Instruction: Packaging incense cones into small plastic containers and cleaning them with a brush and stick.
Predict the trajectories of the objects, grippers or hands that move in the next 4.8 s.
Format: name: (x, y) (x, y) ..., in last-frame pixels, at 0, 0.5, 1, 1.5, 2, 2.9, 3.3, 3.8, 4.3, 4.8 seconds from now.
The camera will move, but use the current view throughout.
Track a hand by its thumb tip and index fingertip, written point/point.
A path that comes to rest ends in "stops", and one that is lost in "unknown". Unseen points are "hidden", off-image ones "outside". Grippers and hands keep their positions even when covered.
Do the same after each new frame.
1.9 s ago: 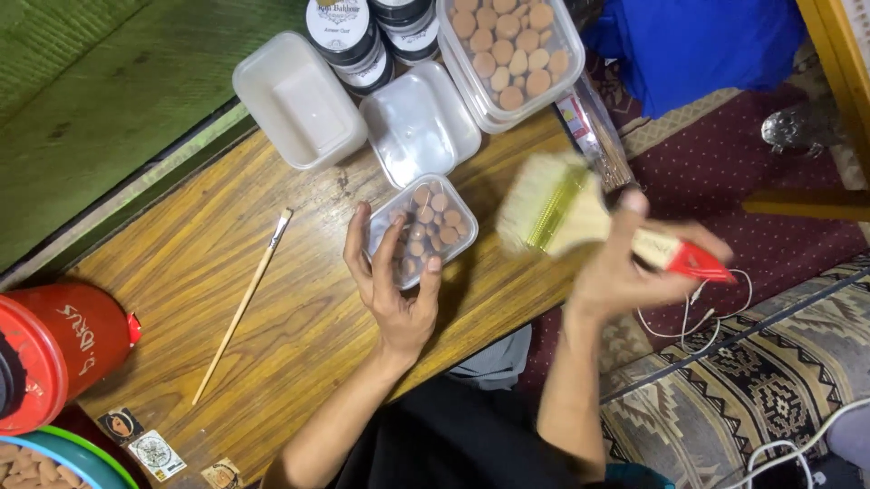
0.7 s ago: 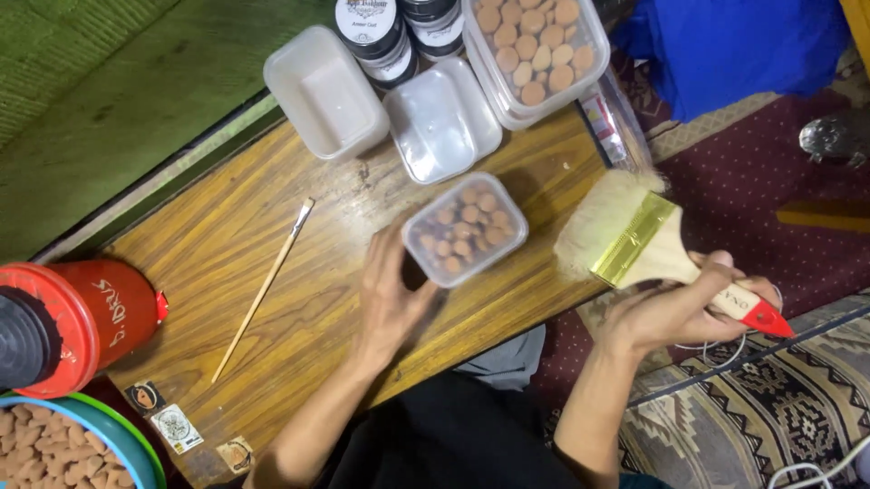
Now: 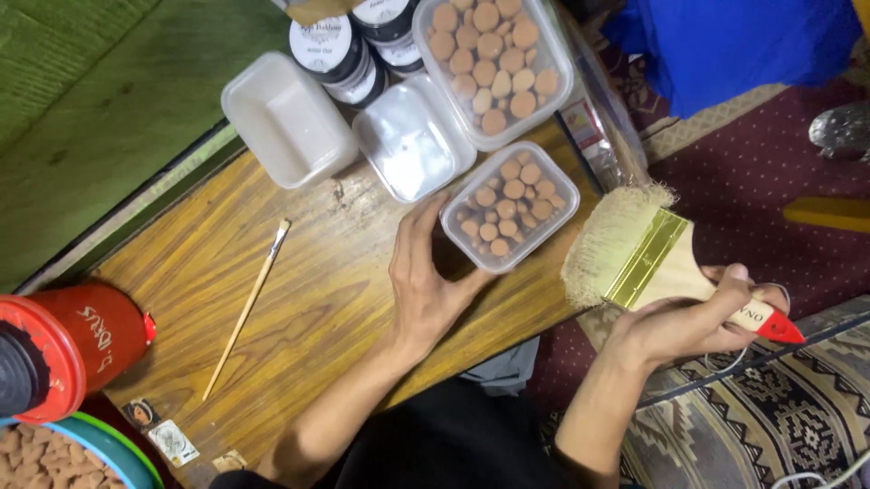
small clear lidded container stack of incense cones: (510, 206) (524, 192) (525, 184) (534, 182) (531, 179) (548, 175) stops
wide paintbrush with red-tipped handle: (666, 269) (669, 270) (673, 277) (679, 277) (616, 266) (517, 297) (485, 267) (460, 276) stops
left hand: (508, 268)/(438, 198) (504, 238)/(459, 179) (503, 249)/(444, 173) (502, 247)/(452, 173) (497, 223)/(467, 172) (379, 292)/(376, 272) (372, 315)/(361, 290) (313, 246)/(348, 206) (334, 191)/(364, 152) (312, 220)/(346, 164)
right hand: (737, 280)/(734, 304) (742, 276)/(736, 303) (746, 283)/(741, 310) (748, 286)/(743, 312) (687, 265)/(719, 287) (577, 298)/(595, 313) (517, 298)/(560, 311) (450, 277)/(451, 271) (412, 238)/(420, 198) (400, 240)/(404, 205)

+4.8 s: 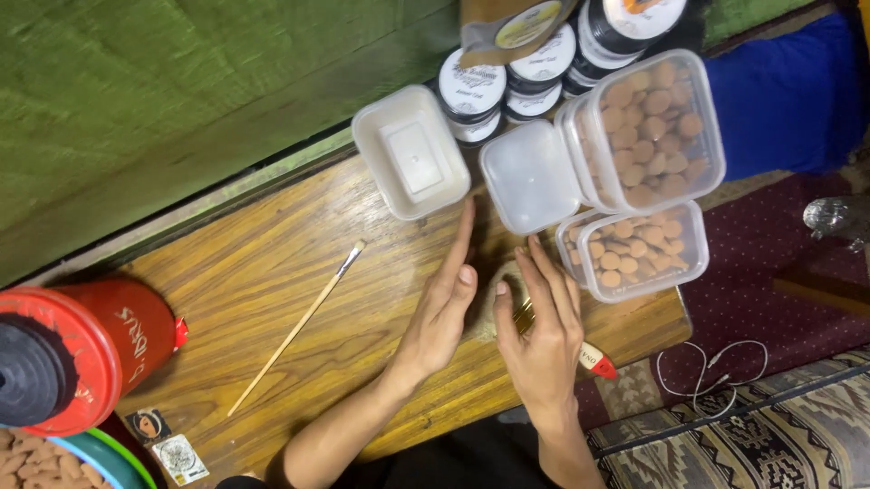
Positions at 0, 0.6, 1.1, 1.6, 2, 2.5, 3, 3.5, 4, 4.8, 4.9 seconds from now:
long thin wooden brush: (296, 327) (296, 327) (296, 327) (296, 327) (296, 327) (296, 327) (296, 327) (296, 327) (296, 327) (343, 324) (376, 365)
brown incense cone: hidden hidden hidden hidden hidden hidden hidden hidden outside (218, 486) (240, 466)
left hand: (467, 269)/(467, 205) (274, 412)/(304, 324) outside/(209, 484) outside/(220, 472) outside/(281, 484) outside outside outside outside (217, 488)/(213, 480) (239, 472)/(237, 463)
right hand: (505, 285)/(515, 252) (335, 392)/(324, 335) outside/(247, 417) outside/(294, 429) outside/(271, 374) outside/(167, 481) outside outside outside (322, 366)/(323, 355) (343, 387)/(352, 366)

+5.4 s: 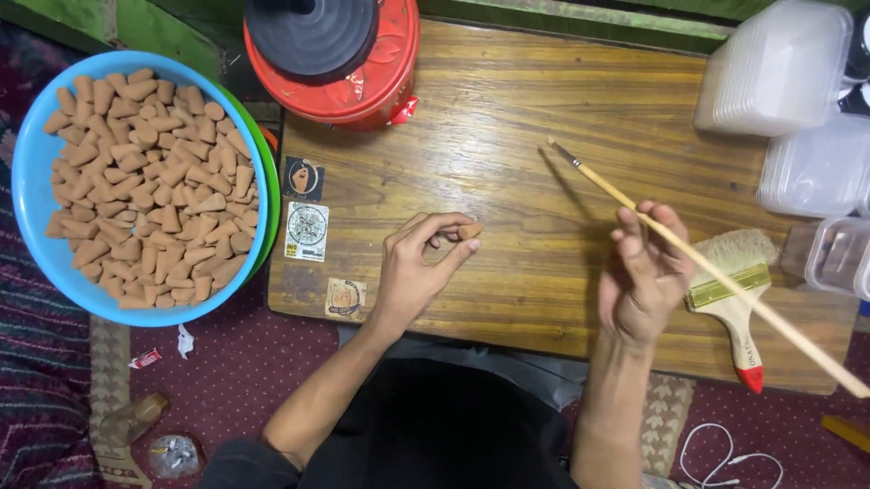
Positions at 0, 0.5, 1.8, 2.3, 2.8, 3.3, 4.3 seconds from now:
long thin wooden brush: (707, 266) (679, 280) (682, 230) (686, 223) (658, 203) (665, 198) (684, 213)
brown incense cone: (469, 231) (483, 235) (474, 204) (476, 222) (481, 223) (485, 224) (493, 227)
left hand: (477, 243)/(470, 226) (489, 243)/(488, 225) (482, 207)/(489, 191) (485, 219)/(479, 215) (487, 219)/(479, 217) (494, 224)/(484, 221) (497, 222)/(498, 218)
right hand: (628, 245)/(662, 210) (607, 213)/(640, 209) (588, 218)/(582, 217) (535, 209)/(561, 211) (527, 206)/(553, 205) (528, 214)/(553, 217) (532, 215)/(551, 215)

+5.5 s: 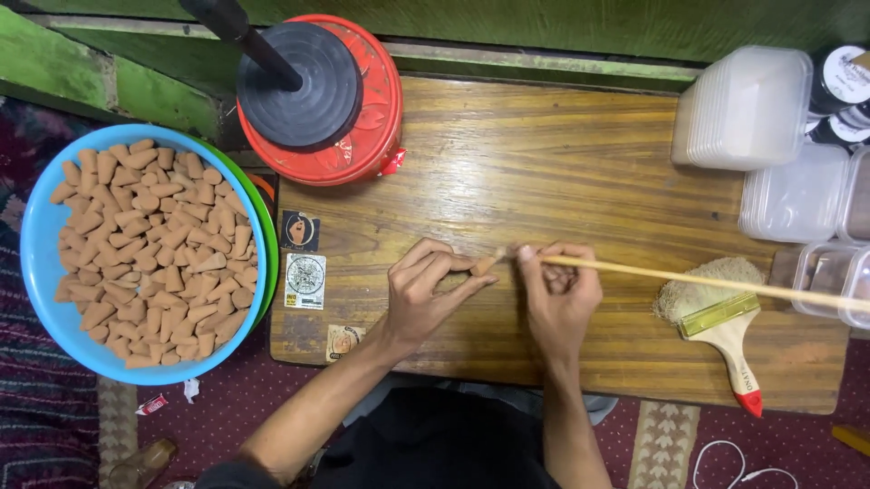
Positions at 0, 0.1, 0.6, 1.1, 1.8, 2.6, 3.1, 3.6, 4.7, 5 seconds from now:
long thin wooden brush: (687, 278) (685, 284) (685, 266) (685, 271) (672, 279) (671, 284) (680, 277) (674, 300) (672, 268) (676, 267)
right hand: (511, 258)/(532, 261) (511, 261)/(532, 262) (516, 254)/(534, 253) (524, 257)/(543, 257) (543, 264)/(562, 267) (545, 270)/(570, 271) (546, 261)/(567, 261) (500, 278)/(504, 265) (525, 264)/(551, 261) (519, 260)/(542, 255)

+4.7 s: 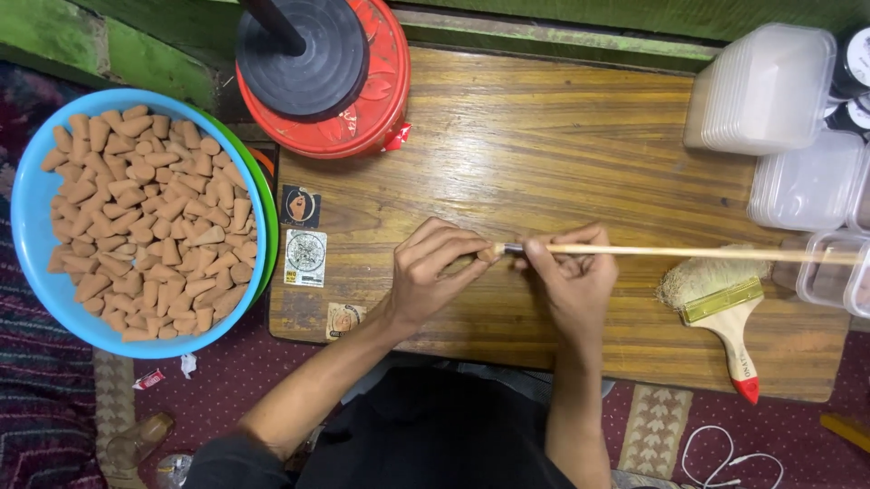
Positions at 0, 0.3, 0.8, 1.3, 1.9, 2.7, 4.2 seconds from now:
long thin wooden brush: (680, 251) (683, 251) (680, 249) (654, 264) (671, 223) (680, 251) (684, 251)
brown incense cone: (489, 253) (490, 253) (486, 256) (499, 277) (499, 273) (496, 266) (496, 260)
left hand: (492, 249)/(490, 248) (492, 252)/(489, 250) (492, 254)/(489, 250) (507, 273)/(498, 264) (508, 276)/(496, 269) (509, 267)/(497, 260) (497, 258)/(499, 238)
right hand: (529, 246)/(557, 243) (523, 242)/(547, 237) (523, 249)/(548, 246) (530, 272)/(555, 265) (533, 253)/(555, 248) (533, 257)/(554, 252) (536, 247)/(555, 247)

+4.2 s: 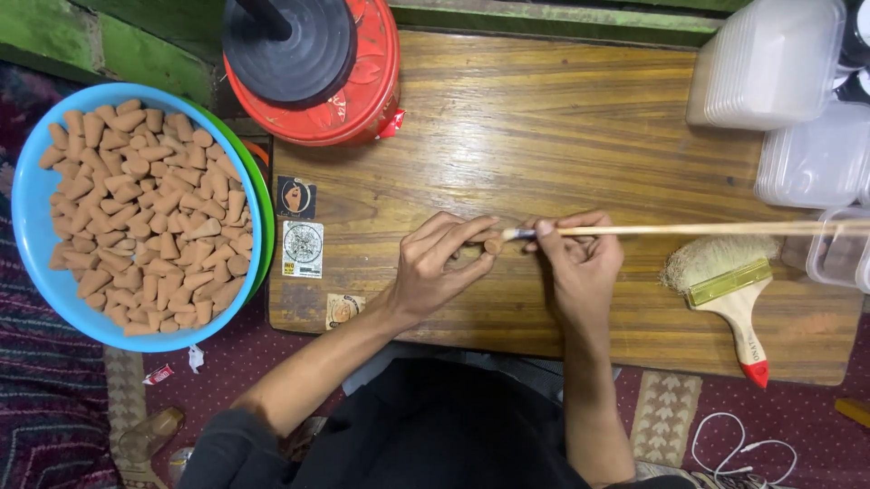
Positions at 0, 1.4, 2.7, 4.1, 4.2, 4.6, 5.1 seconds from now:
long thin wooden brush: (687, 230) (692, 259) (694, 241) (666, 251) (662, 254) (685, 266) (699, 258)
left hand: (493, 242)/(495, 220) (500, 246)/(499, 241) (496, 244)/(499, 215) (495, 264)/(487, 237) (494, 264)/(486, 238) (497, 264)/(489, 237) (500, 252)/(494, 214)
right hand: (534, 230)/(553, 229) (545, 230)/(563, 233) (552, 224)/(565, 225) (553, 245)/(570, 246) (560, 239)/(576, 242) (561, 231)/(577, 237) (567, 234)/(585, 238)

